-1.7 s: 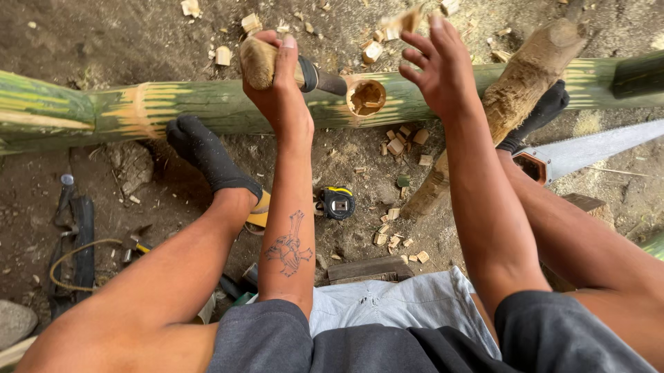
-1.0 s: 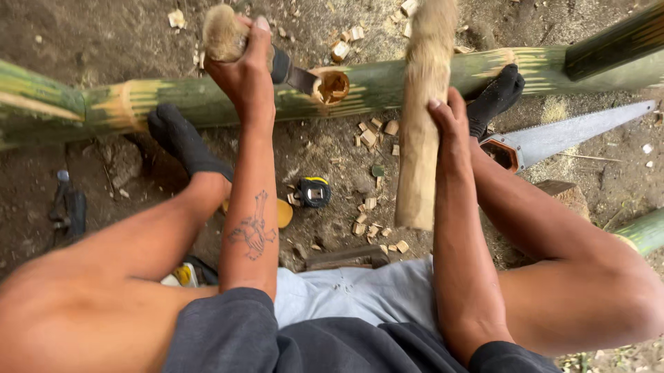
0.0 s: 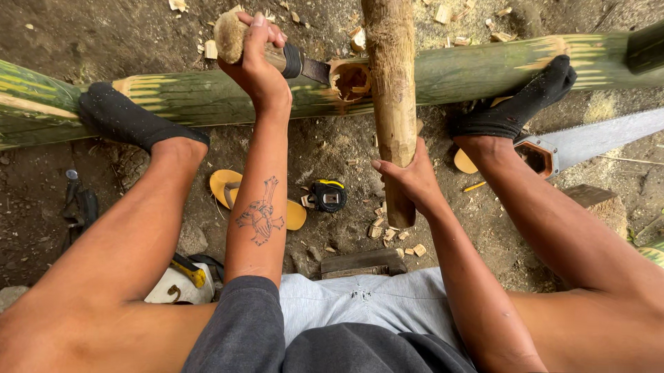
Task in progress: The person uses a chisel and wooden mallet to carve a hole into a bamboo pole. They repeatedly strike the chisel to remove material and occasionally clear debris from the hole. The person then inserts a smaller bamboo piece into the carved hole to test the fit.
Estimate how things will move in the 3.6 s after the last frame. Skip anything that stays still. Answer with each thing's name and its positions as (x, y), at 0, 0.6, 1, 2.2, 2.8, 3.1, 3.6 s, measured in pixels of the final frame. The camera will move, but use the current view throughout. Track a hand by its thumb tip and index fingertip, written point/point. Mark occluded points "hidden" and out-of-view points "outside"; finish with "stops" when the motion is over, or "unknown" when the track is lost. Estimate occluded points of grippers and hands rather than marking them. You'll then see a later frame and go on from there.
chisel with wooden handle: (272, 57) (274, 56) (289, 31) (296, 29) (322, 24) (329, 33) (319, 20)
wooden log mallet: (393, 104) (392, 108) (395, 109) (360, 37) (448, 71) (405, 79) (460, 104)
left hand: (256, 22)/(255, 24) (262, 24)/(262, 31) outside (296, 13)/(312, 17) (341, 14)/(334, 3) (345, 19)/(338, 8) (344, 16)/outside
right hand: (376, 163)/(402, 140) (375, 164)/(401, 138) (374, 164)/(399, 139) (406, 138)/(428, 11) (439, 158)/(514, 42) (407, 152)/(487, 39) (425, 175)/(480, 113)

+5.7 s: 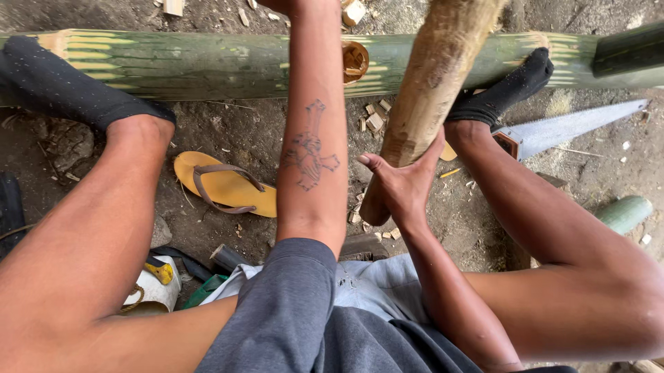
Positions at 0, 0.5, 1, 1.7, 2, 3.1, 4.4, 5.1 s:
chisel with wooden handle: hidden (430, 17) (441, 36) (413, 16) (445, 30) (427, 12) (444, 42) (428, 26)
wooden log mallet: (427, 98) (523, 83) (531, 88) (533, 87) (539, 88) outside (564, 78) (583, 62)
right hand: (358, 155)/(434, 114) (457, 143)/(517, 105) (465, 155)/(528, 111) (470, 157)/(531, 111) (473, 158)/(539, 108) (561, 166)/(625, 137) (472, 192)/(556, 137) (499, 168)/(610, 105)

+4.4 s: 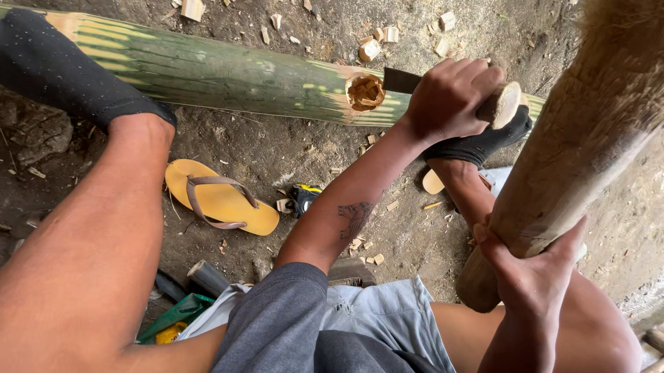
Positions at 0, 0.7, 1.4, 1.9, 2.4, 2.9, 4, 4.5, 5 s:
chisel with wooden handle: (456, 93) (447, 78) (437, 68) (421, 61) (411, 74) (353, 24) hidden (326, 43) (357, 39)
wooden log mallet: (571, 145) (583, 134) (525, 114) (511, 109) (483, 119) (435, 127) (467, 128) (490, 125) (504, 111)
left hand: (496, 99)/(498, 73) (491, 71)/(478, 57) (474, 55)/(465, 39) (470, 40)/(456, 27) (464, 60)/(458, 38) outside unknown
right hand: (485, 232)/(557, 192) (505, 212)/(601, 172) (481, 188)/(553, 139) (478, 181)/(545, 128) (465, 187)/(516, 136) (413, 180)/(448, 151) (447, 188)/(495, 132) (492, 181)/(563, 100) (491, 173)/(570, 93)

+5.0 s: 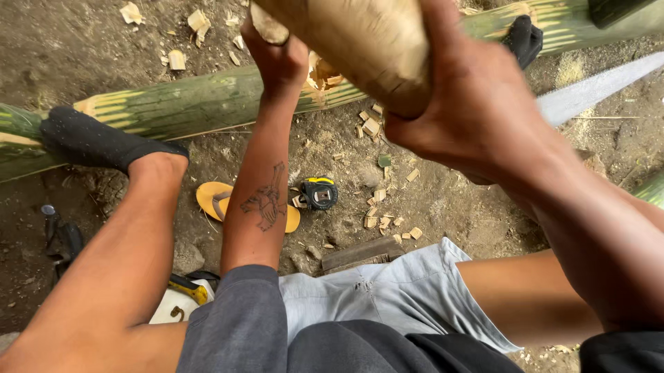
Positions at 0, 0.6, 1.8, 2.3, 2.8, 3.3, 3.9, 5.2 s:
chisel with wooden handle: (275, 33) (277, 15) (335, 96) (250, 14) (257, 31) (264, 28) (286, 3) (317, 24)
wooden log mallet: (368, 47) (463, 25) (433, 61) (383, 78) (404, 67) (330, 39) (372, 19) (406, 22)
left hand: (293, 14)/(291, 11) (292, 2)/(295, 1) (360, 82)/(344, 84) outside outside/(257, 4) (287, 0)/(287, 3) outside (335, 16)/(330, 13)
right hand: (400, 113)/(417, 0) (422, 93)/outside (420, 131)/(466, 56) (389, 143)/(416, 92) (394, 133)/(435, 49) (376, 108)/outside (394, 98)/outside (390, 88)/outside

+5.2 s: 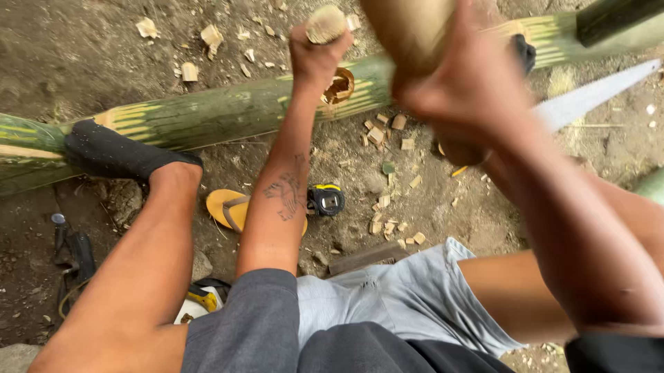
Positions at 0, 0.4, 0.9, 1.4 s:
chisel with wooden handle: (327, 39) (353, 104) (328, 47) (363, 118)
wooden log mallet: (420, 41) (429, 78) (469, 43) (422, 88)
left hand: (344, 32)/(339, 30) (375, 77)/(363, 69) (349, 13)/(349, 21) (397, 120)/(386, 111)
right hand: (405, 100)/outside (420, 128)/(464, 47) (426, 74)/(469, 3) (412, 130)/(446, 77)

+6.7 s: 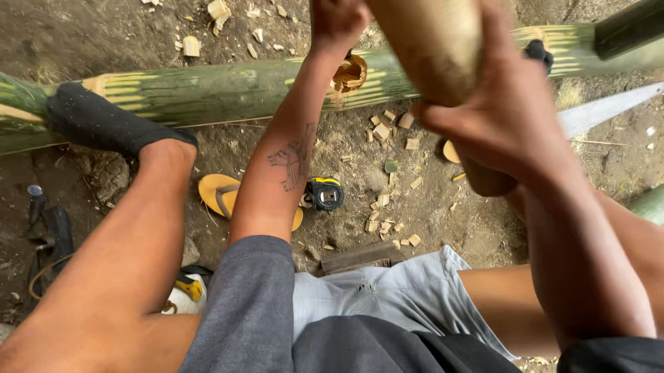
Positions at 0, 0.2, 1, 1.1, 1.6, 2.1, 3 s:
chisel with wooden handle: (345, 26) (347, 47) (345, 42) (354, 19) (319, 35) (329, 30) (324, 30)
wooden log mallet: (441, 57) (515, 66) (429, 57) (437, 53) (500, 93) (526, 97) (503, 95)
left hand: (382, 20)/(370, 22) (389, 30)/(376, 31) (373, 12)/(374, 13) (381, 16)/(379, 11) (335, 7)/(337, 11) outside/(346, 10) (344, 8)/(345, 9)
right hand: (430, 106)/outside (445, 106)/(501, 18) (428, 94)/(471, 11) (437, 101)/(474, 22) (465, 122)/(537, 42) (482, 134)/(567, 45) (471, 148)/(556, 54)

